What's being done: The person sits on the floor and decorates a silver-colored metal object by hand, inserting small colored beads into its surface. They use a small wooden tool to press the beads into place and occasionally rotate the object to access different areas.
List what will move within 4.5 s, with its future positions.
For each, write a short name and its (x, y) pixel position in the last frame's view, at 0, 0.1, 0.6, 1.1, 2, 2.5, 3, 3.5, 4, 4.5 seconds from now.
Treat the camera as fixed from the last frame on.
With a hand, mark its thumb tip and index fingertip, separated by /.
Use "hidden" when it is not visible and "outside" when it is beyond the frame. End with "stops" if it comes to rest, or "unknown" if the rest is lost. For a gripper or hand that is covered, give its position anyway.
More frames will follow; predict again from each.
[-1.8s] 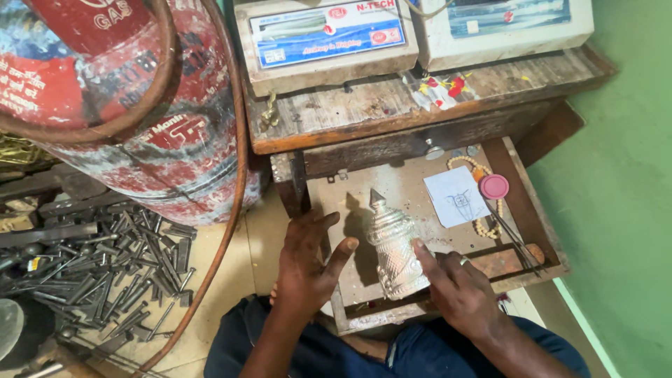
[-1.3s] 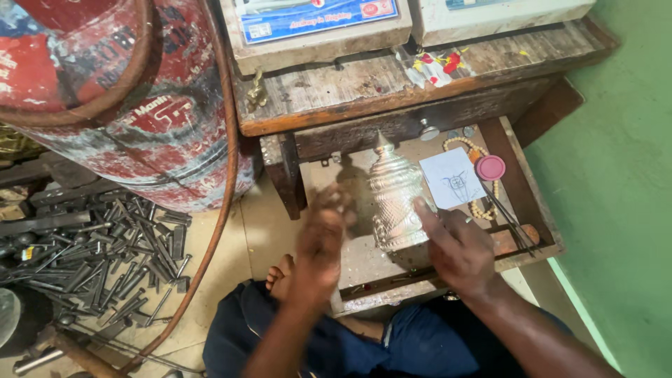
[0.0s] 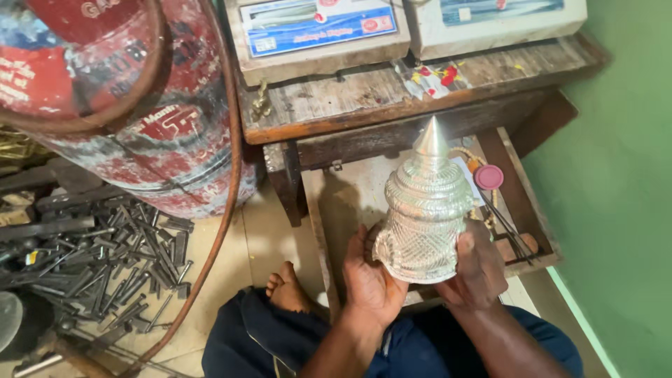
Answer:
ornate silver crown: (424, 210) (417, 202) (367, 229) (352, 236) (380, 237) (377, 253) stops
small green bead: hidden hidden (292, 263) (338, 262) hidden hidden hidden hidden (397, 255) (393, 241)
left hand: (361, 224)/(392, 212) (362, 231)/(396, 217) (257, 233)/(308, 219) (285, 231)/(350, 204) (365, 202)/(345, 182) (387, 217)/(374, 212) (360, 235)/(373, 220) (361, 247)/(366, 224) (368, 249)/(366, 226) (370, 249)/(368, 226)
right hand: (433, 238)/(454, 219) (434, 235)/(452, 215) (407, 252)/(384, 222) (397, 284)/(391, 256) (438, 241)/(432, 237) (443, 262)/(436, 252) (416, 257)/(410, 248) (413, 260)/(409, 252) (405, 263)/(401, 249) (397, 250)/(394, 239)

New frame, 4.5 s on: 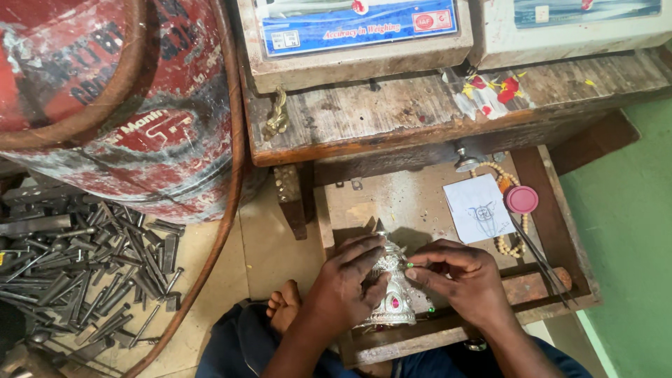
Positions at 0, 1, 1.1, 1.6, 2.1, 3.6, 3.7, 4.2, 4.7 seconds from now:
small green bead: (410, 265) (393, 258) (394, 258) (393, 258) (394, 258) hidden hidden (393, 256) (394, 254)
left hand: (387, 277)/(385, 250) (387, 277)/(385, 248) (387, 277)/(385, 249) (388, 277)/(385, 249) (376, 271)/(390, 249) (384, 256)/(388, 246) (381, 255)/(387, 247) (389, 259)/(390, 245) (387, 258)/(392, 247)
right hand: (414, 275)/(411, 263) (398, 268)/(396, 255) (399, 269)/(396, 255) (399, 269)/(396, 255) (400, 272)/(397, 252) (401, 271)/(400, 254) (402, 271)/(400, 255) (403, 272)/(401, 254) (410, 273)/(404, 256)

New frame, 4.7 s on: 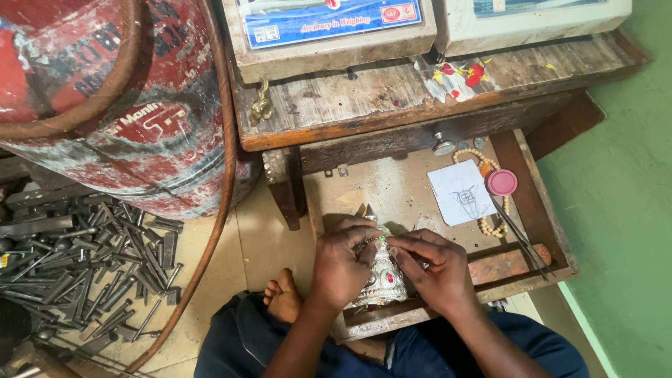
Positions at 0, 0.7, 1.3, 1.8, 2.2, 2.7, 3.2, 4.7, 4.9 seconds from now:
ornate silver crown: (379, 267) (382, 268) (377, 266) (379, 267) (382, 262) (386, 264) (386, 265) (392, 269) (393, 270)
small green bead: (382, 238) (387, 240) (375, 226) (382, 231) (388, 234) (389, 239) hidden (400, 244) (399, 242)
small wooden-handled tool: hidden hidden outside outside outside (439, 247) (400, 245) (420, 250) (428, 253)
left hand: (376, 242)/(379, 231) (377, 246)/(381, 237) (366, 247)/(373, 236) (367, 239)/(375, 232) (377, 233)/(383, 225) (374, 244)/(385, 233) (373, 253)/(384, 235) (380, 258)/(396, 237) (383, 255)/(396, 235)
right hand: (398, 256)/(391, 240) (476, 259)/(477, 244) outside outside outside (436, 254)/(467, 222) (409, 253)/(426, 238) (422, 256)/(438, 245) (433, 258)/(458, 247)

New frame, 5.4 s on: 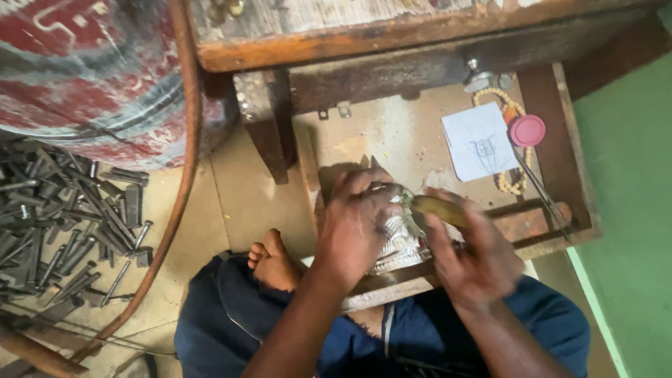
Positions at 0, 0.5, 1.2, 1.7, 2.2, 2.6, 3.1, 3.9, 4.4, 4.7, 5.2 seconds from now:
ornate silver crown: (395, 229) (391, 228) (386, 223) outside outside (262, 362) outside outside outside outside outside
small green bead: (404, 198) (399, 197) (376, 195) (334, 241) (290, 288) (253, 329) (262, 342) (281, 367) (282, 363) (248, 363) (258, 371)
small wooden-handled tool: (439, 210) (466, 201) (457, 206) outside (330, 348) (319, 322) outside outside (392, 344) (373, 324) (369, 348)
left hand: (379, 214)/(396, 188) (378, 211)/(391, 186) (416, 249)/(393, 157) outside outside/(251, 361) outside/(248, 323) outside/(274, 333) outside/(263, 368) outside/(270, 348) outside/(265, 344) outside/(259, 356)
right hand: (432, 219)/(467, 199) (462, 205)/(496, 178) (451, 203)/(485, 167) outside/(318, 331) (337, 344)/(337, 295) (333, 322)/(346, 279) (329, 363)/(338, 353) outside (405, 344)/(451, 289) (384, 325)/(413, 268) (376, 342)/(400, 297)

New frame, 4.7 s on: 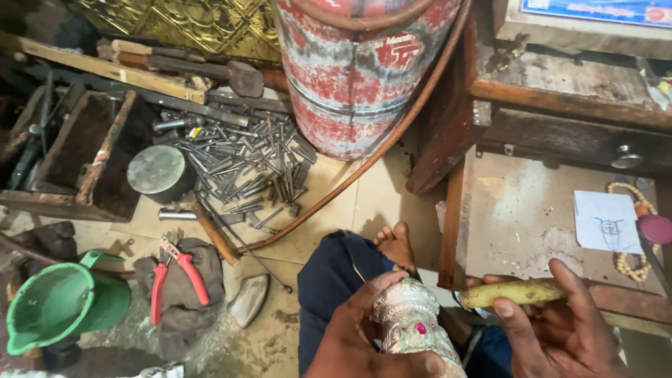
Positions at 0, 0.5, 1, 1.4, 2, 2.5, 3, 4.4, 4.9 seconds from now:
ornate silver crown: (412, 325) (410, 329) (401, 317) (404, 311) (406, 311) (405, 312) (412, 318) (410, 295) (428, 297)
small green bead: (405, 282) (410, 291) (415, 301) (420, 306) (422, 307) (419, 308) (413, 299) (421, 294) (446, 318)
small wooden-handled tool: (510, 293) (515, 296) (536, 342) (512, 319) (528, 334) (512, 314) (554, 304) hidden hidden
left hand: (427, 361)/(407, 285) (424, 365)/(410, 284) (396, 329)/(410, 296) (391, 321)/(411, 300) (394, 325)/(414, 305) (393, 324)/(413, 302) (399, 326)/(404, 287) (398, 310)/(414, 288) (440, 315)/(433, 285)
right hand: (510, 308)/(554, 267) (507, 310)/(547, 272) (457, 327)/(459, 284) (522, 316)/(526, 274) (553, 324)/(493, 300) (512, 323)/(557, 278) (547, 310)/(610, 275) (468, 314)/(498, 285) (476, 317)/(491, 293)

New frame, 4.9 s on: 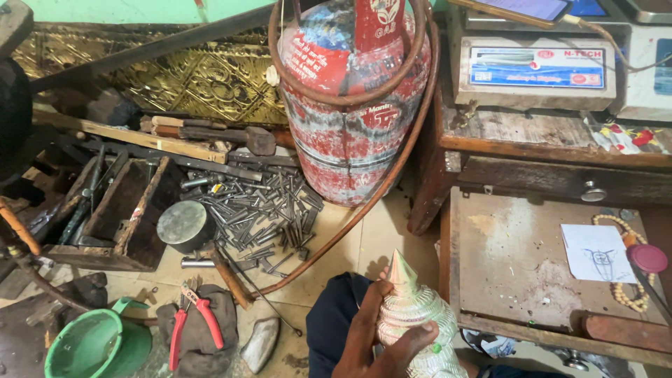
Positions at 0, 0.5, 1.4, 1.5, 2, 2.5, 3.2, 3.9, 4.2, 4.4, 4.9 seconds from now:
ornate silver crown: (418, 328) (424, 325) (422, 332) (423, 332) (426, 332) (434, 349) (424, 350) (437, 333) (438, 333) (437, 333) (418, 330)
small green bead: (435, 347) (453, 356) (448, 350) (447, 349) (445, 346) (442, 332) (449, 344) (455, 357) (458, 360) (456, 360) hidden
left hand: (431, 346)/(420, 316) (448, 342)/(406, 284) (450, 343)/(402, 276) (447, 344)/(410, 276) (437, 338)/(402, 279) (425, 355)/(438, 319) (412, 357)/(426, 321) (451, 351)/(448, 331) (453, 357)/(433, 308) (447, 352)/(415, 288) (419, 361)/(434, 339)
right hand: (480, 355)/(493, 329) (467, 358)/(464, 330) (461, 358)/(461, 354) (456, 352)/(460, 352) (467, 356)/(467, 348) (458, 350)/(459, 330) (459, 360)/(448, 331) outside/(467, 361) outside/(467, 361) (472, 377)/(468, 351) (458, 374)/(454, 352)

